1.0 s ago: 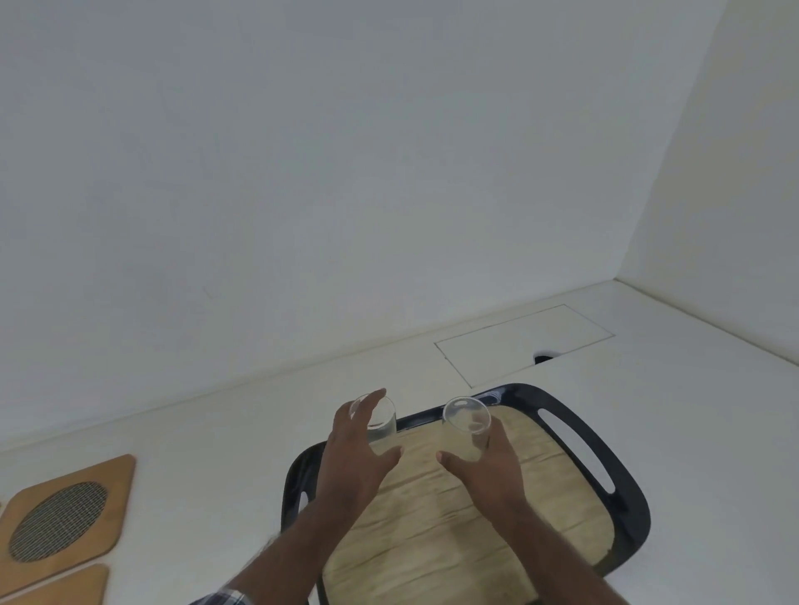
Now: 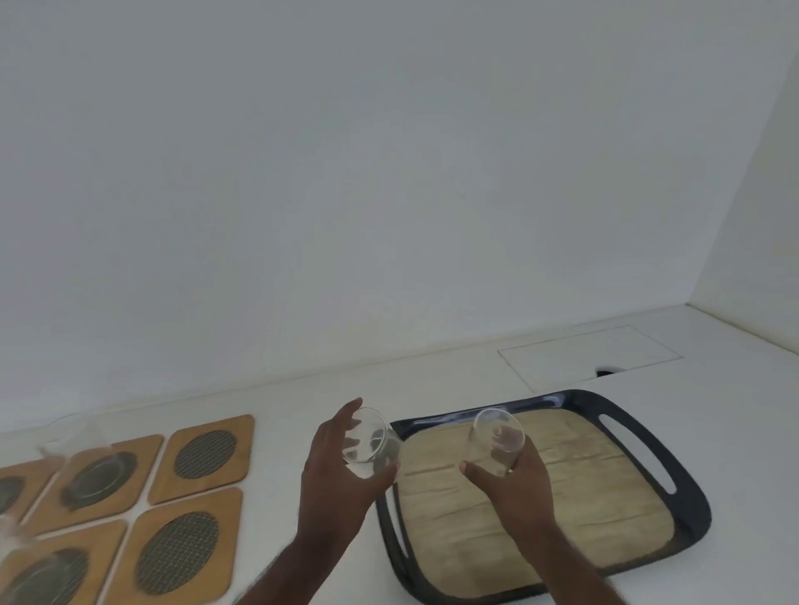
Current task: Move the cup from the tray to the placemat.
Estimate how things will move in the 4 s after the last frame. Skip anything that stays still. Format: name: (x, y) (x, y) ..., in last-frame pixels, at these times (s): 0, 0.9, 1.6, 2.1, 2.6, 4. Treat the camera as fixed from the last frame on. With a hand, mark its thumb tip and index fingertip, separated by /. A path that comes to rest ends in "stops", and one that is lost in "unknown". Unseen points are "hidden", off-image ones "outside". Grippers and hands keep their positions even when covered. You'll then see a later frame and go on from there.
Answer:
clear glass cup: (370, 443) (139, 522) (146, 519) (163, 525) stops
clear glass cup: (493, 443) (327, 457) (247, 459) (195, 427) (184, 430) (170, 431)
left hand: (400, 472)/(365, 407) (174, 538)/(128, 470) (175, 538)/(129, 480) (178, 554)/(146, 521) (174, 547)/(147, 517) (179, 552)/(147, 520)
right hand: (458, 469)/(489, 436) (302, 486)/(337, 441) (230, 491)/(267, 440) (182, 462)/(210, 419) (168, 456)/(204, 415) (211, 478)/(251, 446)

